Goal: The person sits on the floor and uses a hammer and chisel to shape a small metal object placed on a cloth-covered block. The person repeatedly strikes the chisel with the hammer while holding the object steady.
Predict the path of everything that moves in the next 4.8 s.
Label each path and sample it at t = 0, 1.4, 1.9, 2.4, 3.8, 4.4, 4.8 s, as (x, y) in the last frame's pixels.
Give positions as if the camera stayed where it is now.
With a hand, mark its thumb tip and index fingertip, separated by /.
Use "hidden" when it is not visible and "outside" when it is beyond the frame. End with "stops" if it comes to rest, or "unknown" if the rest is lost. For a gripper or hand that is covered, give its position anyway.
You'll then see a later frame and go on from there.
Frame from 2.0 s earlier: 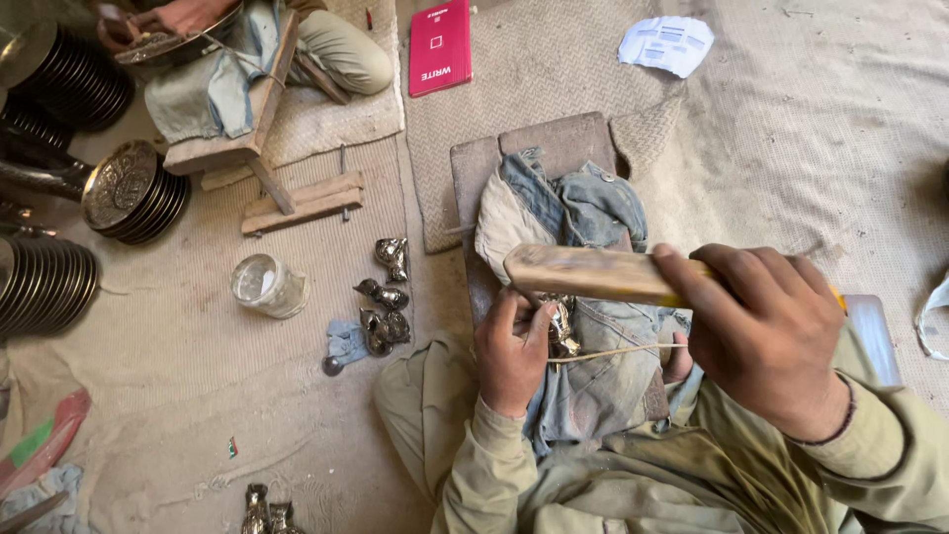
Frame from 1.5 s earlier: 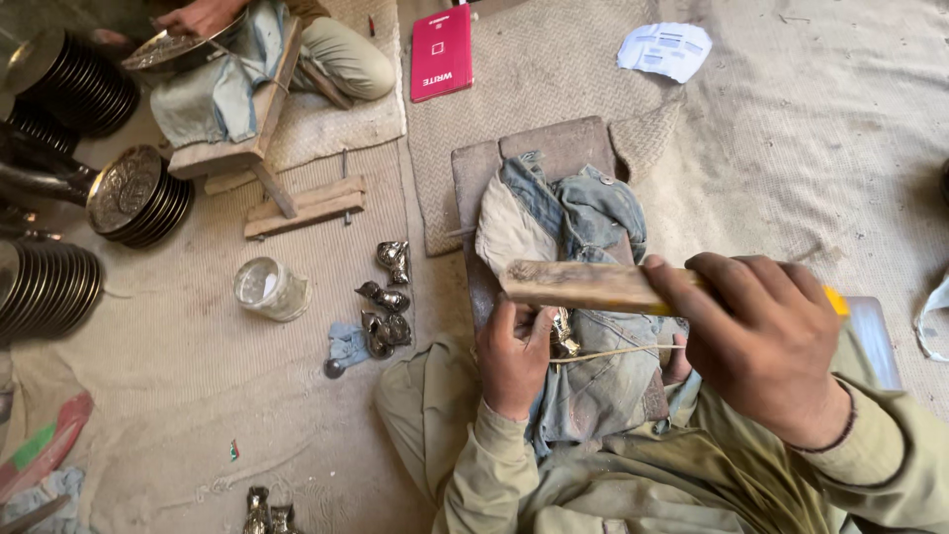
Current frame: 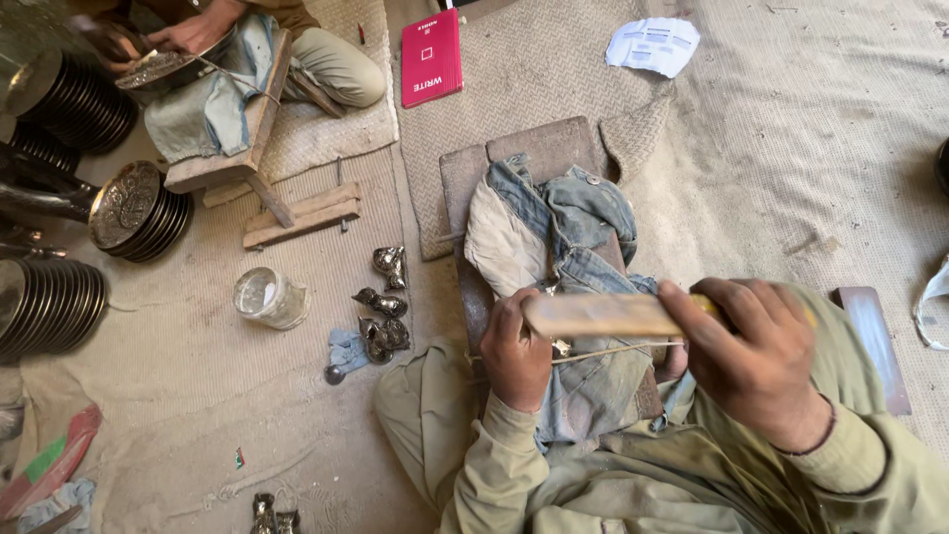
wooden mallet stick with yellow handle: (660, 314) (647, 282) (662, 281) (666, 283) (669, 280) (635, 318) (684, 324)
small dark metal chisel: (526, 329) (526, 313) (530, 312) (531, 314) (532, 292) (504, 321) (499, 332)
left hand: (538, 304)/(533, 292) (550, 300)/(539, 291) (556, 301)/(541, 298) (559, 304)/(541, 305) (536, 298)/(538, 267) (518, 316)/(525, 299) (514, 318)/(511, 302)
right hand: (671, 328)/(662, 281) (691, 303)/(649, 248) (707, 295)/(658, 246) (712, 300)/(673, 244) (674, 323)/(673, 277) (614, 369)/(611, 329) (631, 364)/(640, 330)

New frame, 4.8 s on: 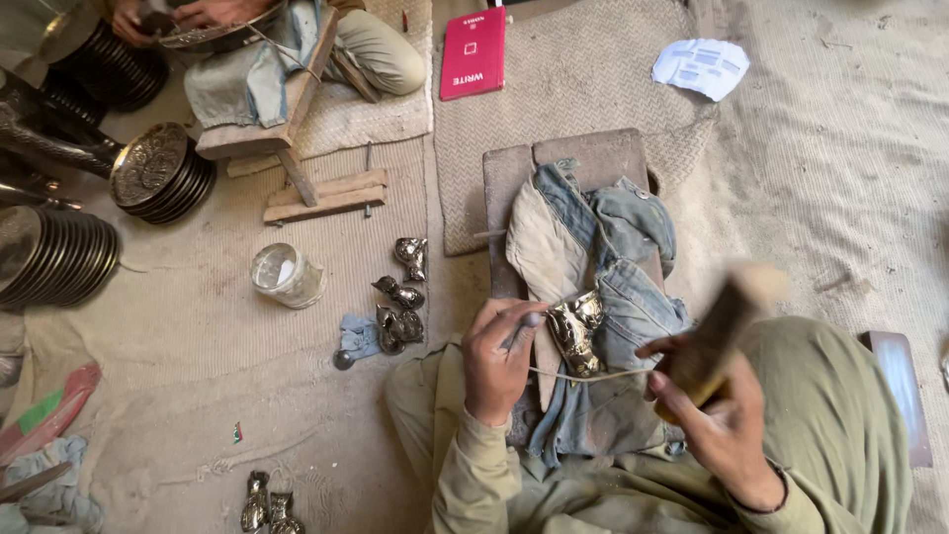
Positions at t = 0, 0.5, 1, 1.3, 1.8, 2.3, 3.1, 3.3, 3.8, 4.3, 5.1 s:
wooden mallet stick with yellow handle: (712, 341) (685, 302) (658, 243) (665, 238) (675, 251) (683, 244) (680, 257) (683, 258) (692, 288) (704, 275) (699, 287)
small dark metal chisel: (520, 331) (544, 303) (558, 300) (560, 298) (565, 296) (569, 294) (570, 296) (571, 297) (584, 290) stops
left hand: (536, 318)/(537, 302) (566, 318)/(551, 287) (574, 317)/(567, 285) (578, 315)/(571, 283) (580, 316)/(571, 279) (582, 313)/(575, 281) (583, 316)/(576, 285) (581, 318)/(577, 282) (592, 314)/(577, 286) (594, 313)/(585, 278) (596, 313)/(586, 279)
right hand: (654, 376)/(665, 343) (656, 348)/(660, 317) (697, 266)/(685, 243) (712, 259)/(698, 234) (711, 269)/(704, 238) (726, 275)/(706, 247) (728, 278)/(709, 250) (732, 278)/(713, 251) (708, 334)/(711, 283) (741, 313)/(716, 260) (739, 307)/(721, 264)

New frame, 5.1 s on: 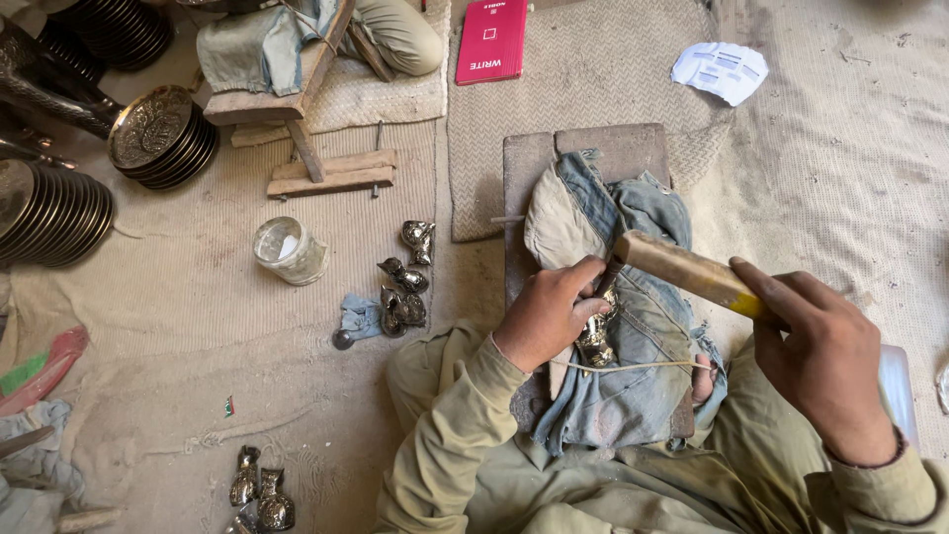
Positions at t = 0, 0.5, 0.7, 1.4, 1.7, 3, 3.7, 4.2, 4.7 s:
wooden mallet stick with yellow handle: (715, 285) (732, 272) (722, 280) (719, 298) (757, 286) (721, 314) (728, 330) (808, 426) (646, 304)
small dark metal chisel: (607, 282) (606, 281) (608, 280) (613, 283) (614, 286) (618, 290) (620, 306) (515, 283) (536, 298)
left hand: (610, 306)/(603, 271) (610, 305)/(604, 269) (610, 306)/(609, 267) (612, 310)/(609, 270) (611, 314)/(615, 271) (609, 316)/(617, 274) (608, 320)/(633, 290) (543, 291)/(528, 274) (563, 301)/(542, 290)
right hand: (754, 307)/(740, 262) (756, 308)/(755, 255) (751, 309)/(744, 261) (758, 325)/(757, 275) (760, 329)/(766, 280) (756, 346)/(765, 298) (755, 361)/(755, 317) (694, 383)/(703, 374) (678, 342)/(668, 282)

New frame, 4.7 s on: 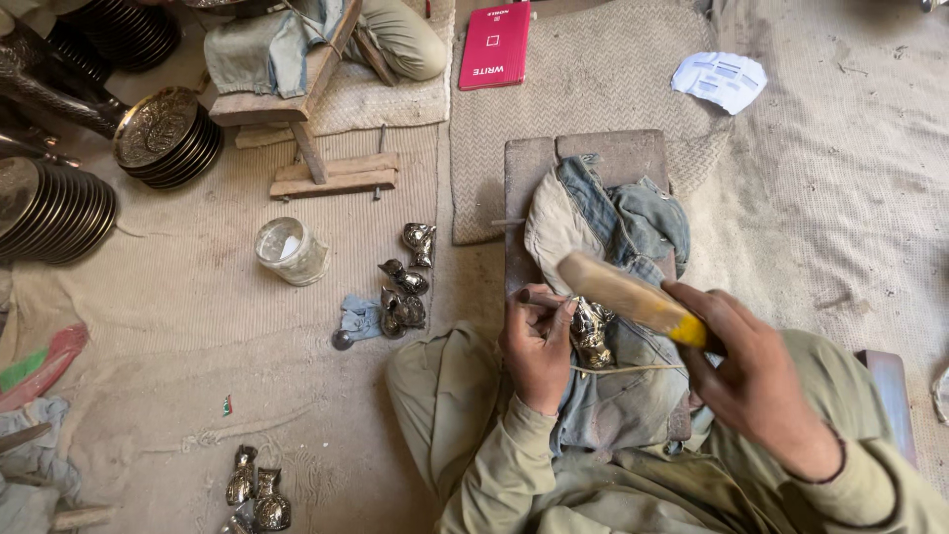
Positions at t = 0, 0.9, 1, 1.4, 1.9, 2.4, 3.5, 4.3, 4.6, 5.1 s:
wooden mallet stick with yellow handle: (652, 309) (671, 285) (681, 287) (673, 248) (675, 250) (670, 245) (676, 235) (675, 244) (679, 242) (676, 254)
small dark metal chisel: (543, 300) (542, 311) (546, 313) (600, 271) (602, 268) (599, 269) (600, 268) (604, 268) stops
left hand: (570, 303)/(549, 292) (570, 303)/(553, 284) (567, 302)/(549, 281) (609, 294)/(596, 256) (610, 289)/(598, 255) (607, 290)/(597, 255) (607, 289)/(605, 250) stops
right hand: (684, 347)/(676, 287) (687, 322)/(625, 251) (692, 326)/(637, 247) (676, 295)/(696, 268) (694, 278)/(700, 250) (698, 269)/(698, 245) (703, 267)/(698, 241) (711, 267)/(705, 245) (701, 273)/(702, 255) (715, 275)/(707, 254)

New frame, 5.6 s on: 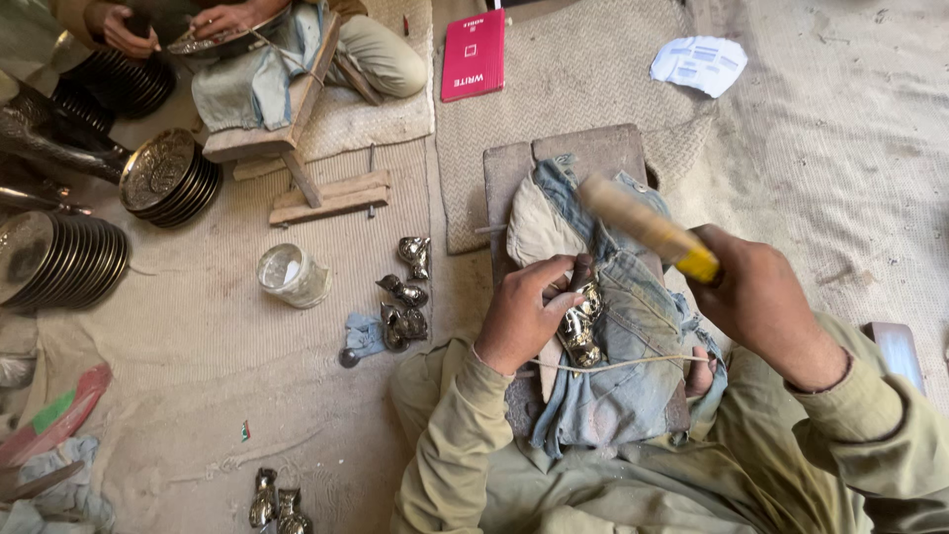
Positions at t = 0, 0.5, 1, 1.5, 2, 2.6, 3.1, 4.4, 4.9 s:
wooden mallet stick with yellow handle: (663, 240) (653, 284) (729, 382) (655, 296) (659, 259) (667, 228) (663, 251) (667, 253) (676, 252)
small dark metal chisel: (578, 279) (560, 287) (534, 298) (569, 293) (570, 288) (574, 282) (569, 288) stops
left hand: (584, 297)/(578, 259) (580, 297)/(568, 279) (558, 310)/(545, 288) (587, 311)/(570, 288) (586, 300)/(573, 269) (586, 300)/(575, 270) (582, 299)/(566, 268) (579, 301)/(565, 265) (582, 304)/(570, 273)
right hand: (687, 274)/(683, 250) (697, 303)/(682, 264) (615, 358)/(627, 351) (659, 348)/(667, 309) (713, 289)/(679, 222) (720, 268)/(679, 203) (712, 266)/(660, 214) (715, 284)/(675, 218) (725, 294)/(691, 223)

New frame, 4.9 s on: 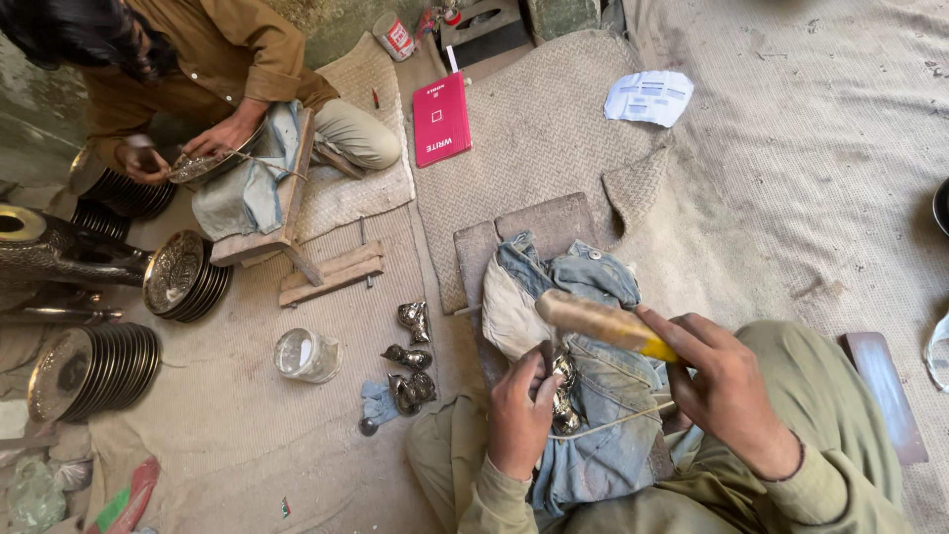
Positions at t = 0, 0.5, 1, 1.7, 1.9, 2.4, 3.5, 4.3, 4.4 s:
wooden mallet stick with yellow handle: (630, 334) (648, 361) (659, 350) (649, 347) (653, 344) (649, 334) (637, 339) (633, 338) (638, 322)
right hand: (679, 366)/(637, 311) (681, 386)/(644, 330) (690, 380)/(657, 323) (682, 376)/(650, 318) (688, 375)/(651, 318) (686, 373)/(652, 314) (675, 365)/(642, 311) stops

